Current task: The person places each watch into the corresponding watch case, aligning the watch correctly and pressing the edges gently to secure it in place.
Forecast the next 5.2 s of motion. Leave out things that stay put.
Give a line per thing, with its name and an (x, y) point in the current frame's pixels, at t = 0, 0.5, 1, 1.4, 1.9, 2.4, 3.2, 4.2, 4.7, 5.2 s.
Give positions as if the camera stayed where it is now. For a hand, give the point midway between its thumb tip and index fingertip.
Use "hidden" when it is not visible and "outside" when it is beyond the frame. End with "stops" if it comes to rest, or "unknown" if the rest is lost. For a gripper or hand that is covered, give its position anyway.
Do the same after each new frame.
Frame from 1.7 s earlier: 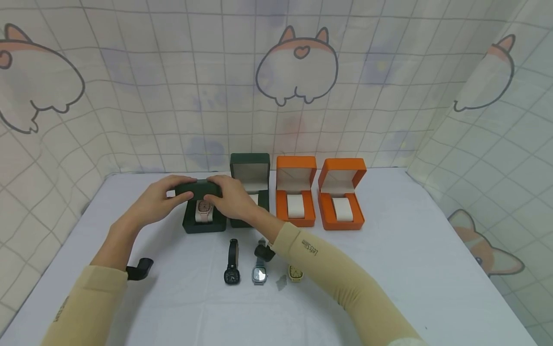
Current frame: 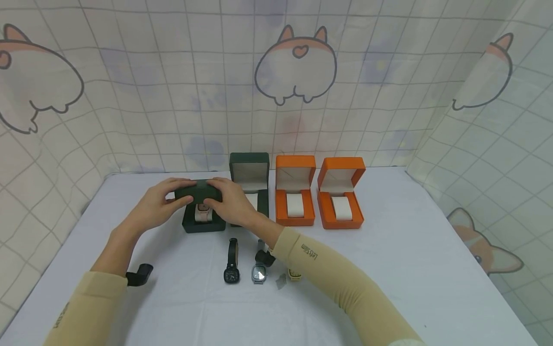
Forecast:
left hand: (197, 191) (198, 196) (198, 197) (198, 200) (197, 205) (198, 206) (213, 199) (244, 206) (251, 204) (255, 202)
right hand: (207, 190) (210, 193) (210, 195) (209, 198) (211, 203) (215, 205) (231, 210) (268, 231) (285, 237) (298, 235)

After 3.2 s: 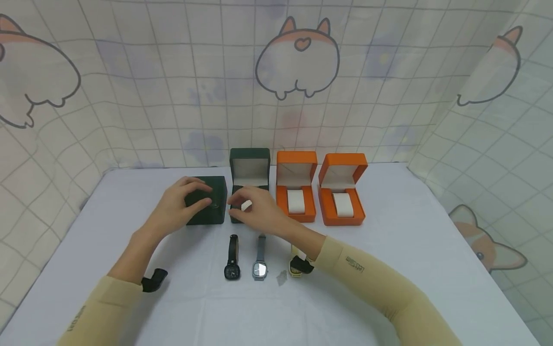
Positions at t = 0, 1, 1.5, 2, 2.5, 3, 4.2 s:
left hand: (213, 195) (245, 203) (251, 200) (256, 198) stops
right hand: (231, 207) (268, 228) (285, 234) (299, 232) (299, 240) (295, 248) (293, 257)

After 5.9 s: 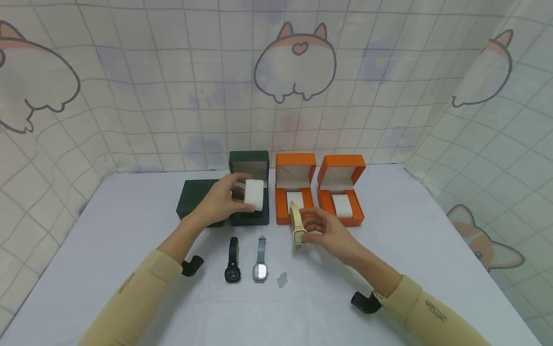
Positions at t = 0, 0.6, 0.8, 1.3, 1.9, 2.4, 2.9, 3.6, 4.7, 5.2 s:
pale yellow watch: (299, 235) (296, 227) (294, 226) (291, 221) (288, 221) (285, 220) (284, 221) (282, 218) (284, 205) (283, 202)
white watch cushion: (254, 194) (261, 199) (262, 201) (264, 208) (268, 210) (269, 210) (269, 213) (267, 209) (268, 203) (268, 202)
left hand: (253, 192) (259, 196) (260, 197) (263, 202) (267, 205) (269, 205) (271, 206) (270, 204) (267, 200) (266, 199)
right hand: (297, 222) (295, 214) (294, 211) (289, 207) (286, 206) (284, 206) (282, 207) (281, 215) (278, 206) (279, 203)

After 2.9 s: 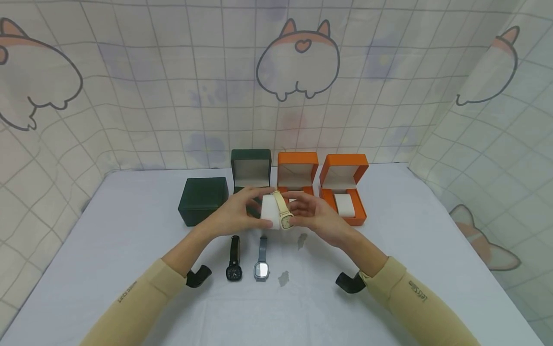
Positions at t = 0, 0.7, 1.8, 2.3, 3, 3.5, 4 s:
pale yellow watch: (286, 220) (284, 217) (286, 203) stops
white watch cushion: (270, 211) (269, 208) (270, 202) stops

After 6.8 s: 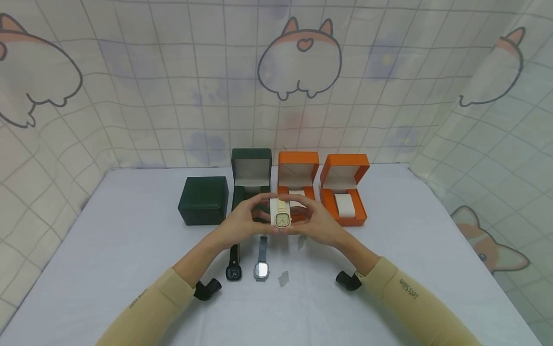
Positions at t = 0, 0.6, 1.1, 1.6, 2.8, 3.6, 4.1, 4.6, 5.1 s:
pale yellow watch: (283, 219) (282, 217) (281, 214) (281, 212) (280, 207) (279, 206) (273, 204) (262, 194) (256, 192)
white watch cushion: (279, 212) (278, 211) (278, 209) (278, 209) (280, 210) (279, 210) (274, 208) (263, 197) (256, 196)
left hand: (277, 212) (276, 210) (274, 207) (273, 206) (276, 207) (275, 208) (271, 205) (260, 196) (254, 194)

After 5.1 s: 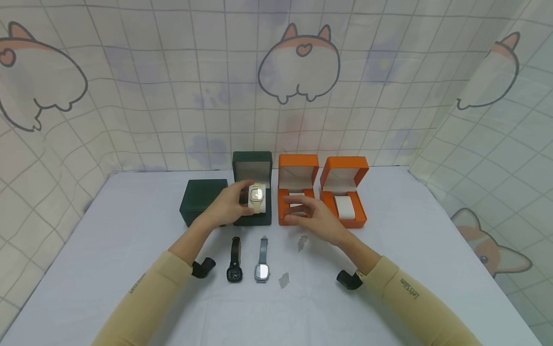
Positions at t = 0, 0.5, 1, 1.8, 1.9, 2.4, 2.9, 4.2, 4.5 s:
left hand: (255, 196) (251, 196) (250, 197) (249, 196) (249, 195) (253, 187) (249, 173) (242, 152) (244, 154)
right hand: (284, 209) (283, 210) (282, 211) (281, 212) (281, 212) (279, 203) (271, 178) (255, 153) (254, 155)

